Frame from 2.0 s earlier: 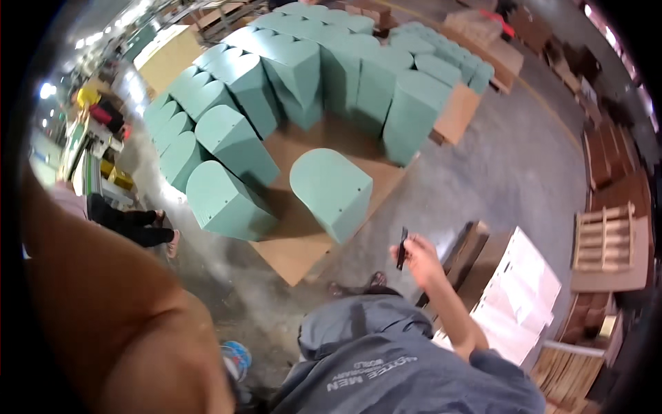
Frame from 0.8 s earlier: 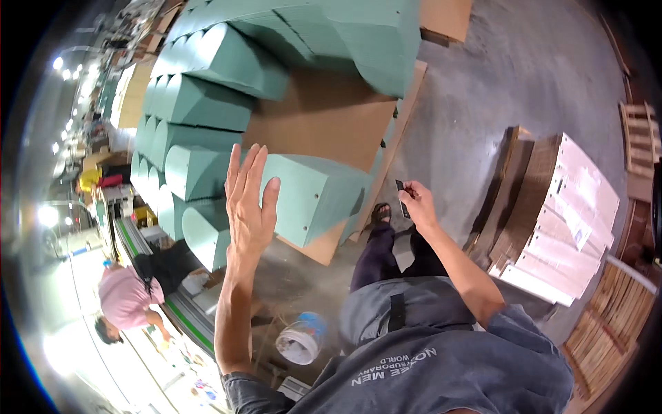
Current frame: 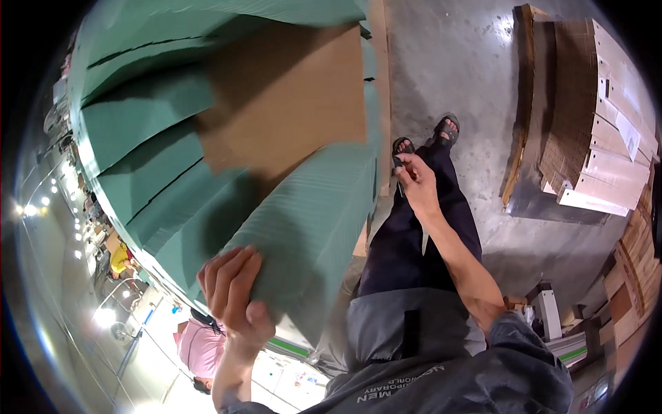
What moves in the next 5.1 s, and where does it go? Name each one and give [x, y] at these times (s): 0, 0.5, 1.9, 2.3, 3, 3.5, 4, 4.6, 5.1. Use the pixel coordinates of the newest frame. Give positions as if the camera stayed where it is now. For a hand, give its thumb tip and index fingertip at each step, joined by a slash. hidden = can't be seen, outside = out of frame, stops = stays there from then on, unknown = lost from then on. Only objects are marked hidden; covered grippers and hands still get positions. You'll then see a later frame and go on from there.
small black scraper blade: [399, 172] [384, 150] [383, 149] [371, 154] [336, 225] [336, 216] [377, 161] [370, 160] [373, 163]
left hand: [258, 302]/[257, 257] [253, 312]/[254, 264] [277, 304]/[248, 264] [265, 318]/[243, 268] [251, 301]/[253, 263] [254, 299]/[254, 261] [250, 306]/[250, 263] [274, 308]/[245, 266] [286, 305]/[247, 262]
right hand: [398, 168]/[396, 161] [384, 157]/[381, 146] [387, 152]/[381, 142] [378, 163]/[368, 152] [334, 227]/[335, 221] [333, 221]/[338, 216] [379, 156]/[380, 151] [372, 166]/[370, 153] [376, 172]/[375, 156]

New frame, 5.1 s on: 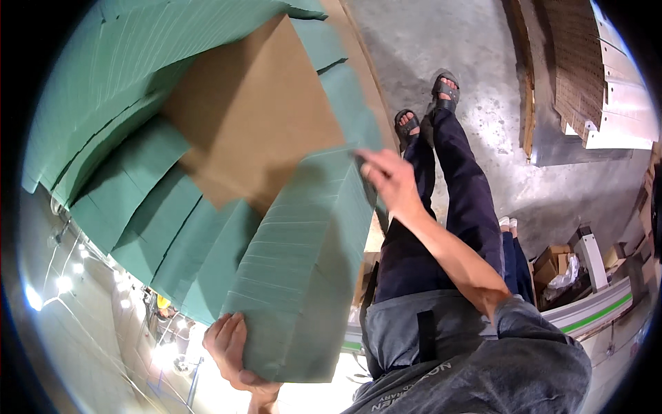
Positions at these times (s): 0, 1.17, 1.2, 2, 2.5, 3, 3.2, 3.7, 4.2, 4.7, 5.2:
small black scraper blade: [361, 160] [394, 116] [395, 116] [366, 129] [355, 135] [340, 167] [358, 141] [339, 189] [365, 137] [348, 168] [331, 222]
left hand: [285, 359]/[241, 322] [276, 337]/[260, 314] [276, 337]/[260, 315] [241, 362]/[239, 310] [240, 362]/[240, 311] [239, 362]/[241, 313] [243, 362]/[243, 309] [238, 360]/[241, 310] [239, 367]/[238, 314] [240, 362]/[238, 312] [240, 361]/[242, 312]
right hand: [368, 170]/[361, 152] [396, 116]/[391, 109] [397, 116]/[392, 109] [374, 134]/[366, 123] [365, 138]/[355, 130] [353, 176]/[336, 165] [365, 147]/[353, 133] [351, 200]/[334, 184] [370, 145]/[366, 131] [354, 181]/[346, 161] [341, 239]/[326, 220]

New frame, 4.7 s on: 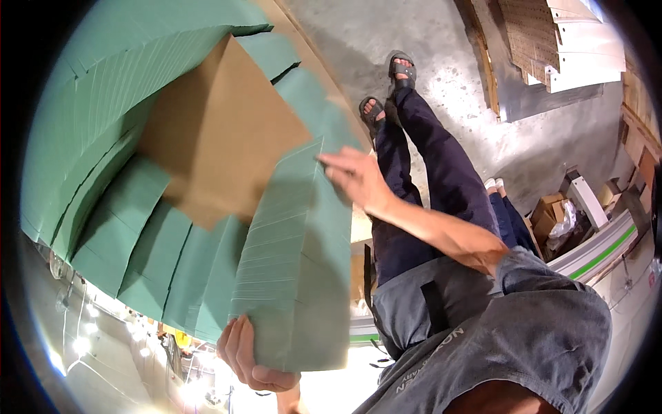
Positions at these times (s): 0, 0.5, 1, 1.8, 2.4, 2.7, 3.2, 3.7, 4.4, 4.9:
small black scraper blade: [324, 162] [317, 215] [330, 127] [313, 171] [322, 154] [314, 200] [323, 158] [327, 146] [328, 124] [324, 141]
right hand: [333, 173]/[321, 156] [330, 230]/[312, 214] [339, 129]/[327, 123] [330, 174]/[313, 170] [333, 160]/[318, 151] [327, 211]/[312, 195] [331, 168]/[321, 152] [334, 154]/[327, 139] [336, 127]/[325, 119] [336, 142]/[322, 138]

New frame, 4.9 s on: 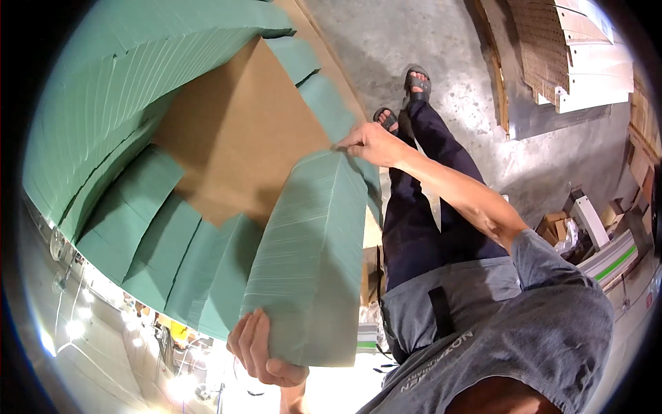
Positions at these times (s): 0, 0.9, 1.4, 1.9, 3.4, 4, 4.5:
small black scraper blade: [341, 148] [352, 143] [342, 148] [338, 156] [352, 129] [337, 147] [339, 161]
right hand: [353, 150]/[340, 145] [361, 147]/[348, 140] [353, 150]/[340, 144] [351, 163]/[335, 155] [359, 132]/[349, 124] [352, 151]/[336, 144] [350, 165]/[334, 158]

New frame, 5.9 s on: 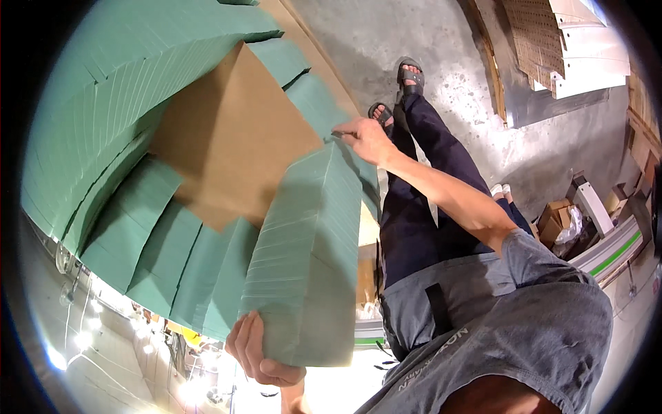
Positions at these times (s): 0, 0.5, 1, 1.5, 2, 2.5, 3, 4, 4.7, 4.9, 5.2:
small black scraper blade: [338, 135] [335, 143] [327, 145] [338, 137] [335, 148] [334, 139] [323, 170] [323, 226] [313, 239] [317, 221] [319, 230]
left hand: [266, 362]/[260, 317] [264, 359]/[261, 317] [276, 357]/[260, 321] [278, 353]/[259, 317] [266, 361]/[262, 319] stops
right hand: [345, 136]/[334, 129] [346, 141]/[333, 139] [342, 146]/[327, 141] [346, 140]/[335, 132] [343, 156]/[334, 144] [346, 142]/[332, 138] [337, 172]/[320, 169] [337, 229]/[321, 214] [324, 246]/[309, 233] [328, 228]/[316, 216] [331, 232]/[319, 221]

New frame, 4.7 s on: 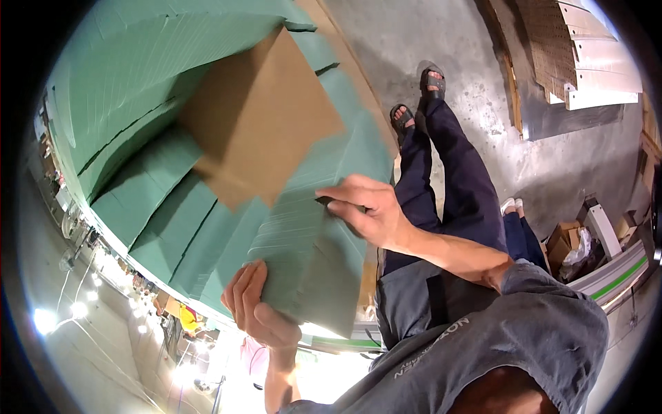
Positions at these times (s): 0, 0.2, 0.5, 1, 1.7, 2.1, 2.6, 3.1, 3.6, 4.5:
small black scraper blade: [327, 201] [332, 186] [333, 196] [348, 171] [362, 133] [357, 134] [346, 140] [363, 121] [358, 125] [332, 187]
right hand: [336, 209]/[323, 194] [341, 195]/[332, 182] [344, 199]/[334, 186] [349, 181]/[342, 168] [360, 144]/[356, 135] [362, 140]/[358, 131] [354, 149]/[347, 136] [367, 120]/[360, 116] [363, 127]/[357, 123] [345, 189]/[330, 186]

